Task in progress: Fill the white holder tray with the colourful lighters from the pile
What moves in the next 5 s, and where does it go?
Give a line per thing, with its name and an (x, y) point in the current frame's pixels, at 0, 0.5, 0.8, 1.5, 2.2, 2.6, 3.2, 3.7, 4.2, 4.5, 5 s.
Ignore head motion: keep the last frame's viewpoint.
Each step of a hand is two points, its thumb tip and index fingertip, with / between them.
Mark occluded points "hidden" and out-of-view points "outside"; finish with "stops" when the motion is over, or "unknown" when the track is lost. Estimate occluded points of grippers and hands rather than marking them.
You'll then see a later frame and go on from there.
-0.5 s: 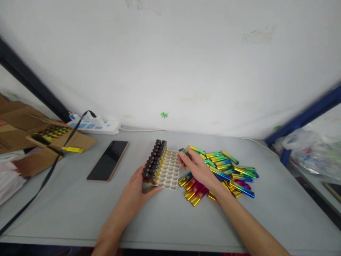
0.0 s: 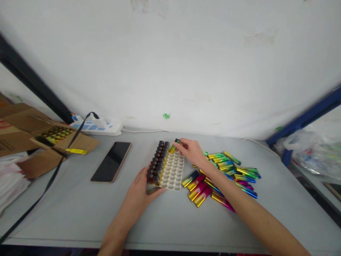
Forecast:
blue-gold lighter: (246, 190) (246, 190) (246, 190) (246, 190) (246, 190) (245, 186) (243, 187) (221, 163) (217, 160) stops
left hand: (161, 186)/(154, 165) (161, 186)/(154, 167) (161, 185)/(153, 167) (162, 185)/(153, 169) (162, 184)/(153, 170) (162, 184)/(153, 170) (162, 183)/(152, 169) (163, 183)/(153, 171) (163, 183)/(155, 169) (162, 183)/(154, 173) (163, 183)/(153, 170)
right hand: (172, 144)/(180, 152) (170, 152)/(174, 151) (199, 144)/(197, 143) (211, 150)/(209, 149) (232, 170)/(230, 166) (237, 177)/(235, 175) (245, 189)/(244, 188) (227, 167)/(223, 163) (240, 171)/(235, 167) (249, 166)/(245, 164) (241, 173)/(238, 169)

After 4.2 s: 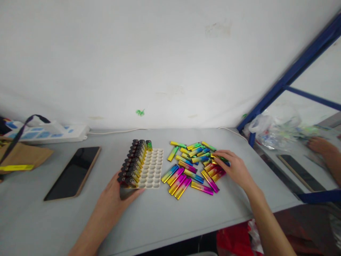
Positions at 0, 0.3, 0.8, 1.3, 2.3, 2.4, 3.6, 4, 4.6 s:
green-gold lighter: hidden hidden (218, 159) (216, 162) (178, 146) (169, 148) (169, 151) (153, 147) (149, 150)
right hand: (216, 158)/(212, 156) (222, 153)/(219, 151) (217, 160)/(215, 156) (207, 160)/(208, 160) (176, 140)/(176, 146) (166, 146)/(170, 151) (160, 151)/(167, 156) (151, 146)/(157, 153) (147, 151)/(154, 149)

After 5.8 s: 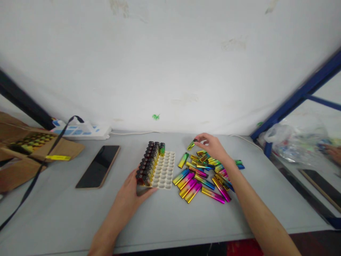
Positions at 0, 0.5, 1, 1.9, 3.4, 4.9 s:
green-gold lighter: (193, 144) (193, 148) (190, 151) (191, 154) (162, 154) (162, 154)
right hand: (194, 143)/(195, 141) (194, 141)/(192, 140) (186, 146)/(181, 150) (181, 151)/(191, 161) (159, 155)/(166, 156) (178, 153)/(182, 150)

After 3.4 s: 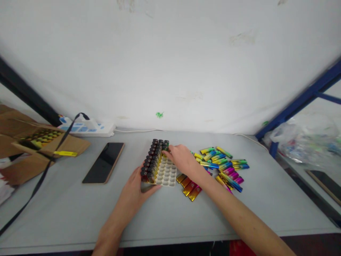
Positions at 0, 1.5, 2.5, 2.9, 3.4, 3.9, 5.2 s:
green-gold lighter: hidden (186, 152) (192, 153) (192, 153) (180, 156) (177, 153) (169, 155)
right hand: (163, 153)/(169, 154) (181, 151)/(185, 149) (180, 149)/(194, 159) (182, 149)/(193, 159) (176, 152)/(183, 158) (179, 143)/(185, 152) (166, 157)/(170, 160)

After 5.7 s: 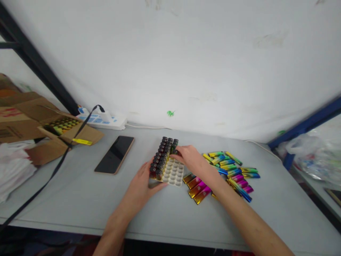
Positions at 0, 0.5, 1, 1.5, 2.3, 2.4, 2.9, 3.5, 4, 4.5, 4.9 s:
green-gold lighter: (216, 154) (216, 154) (216, 154) (216, 154) (216, 154) (216, 154) (211, 150) (207, 140) (200, 148) (205, 154) (205, 155)
left hand: (164, 181)/(158, 160) (163, 181)/(158, 161) (163, 180)/(157, 163) stops
right hand: (169, 155)/(175, 158) (168, 155)/(176, 162) (169, 159)/(176, 162) (209, 156)/(208, 156) (224, 150)/(225, 152) (215, 152)/(220, 151) (212, 153)/(217, 153) (209, 139)/(206, 140) (199, 144)/(203, 152) (198, 147)/(203, 156) (199, 148)/(200, 155)

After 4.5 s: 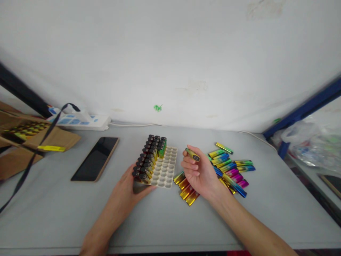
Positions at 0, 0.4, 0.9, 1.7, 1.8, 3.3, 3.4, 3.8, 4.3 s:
green-gold lighter: (192, 154) (192, 155) (190, 156) (190, 155) (183, 158) (184, 158) (182, 156) (170, 160) (162, 157)
right hand: (187, 145)/(193, 155) (187, 147)/(189, 154) (185, 147)/(189, 155) (186, 145)/(187, 152) (186, 144)/(185, 151) (173, 154)/(183, 167) (173, 154)/(178, 164) (165, 156)/(177, 166) (157, 159)/(165, 164)

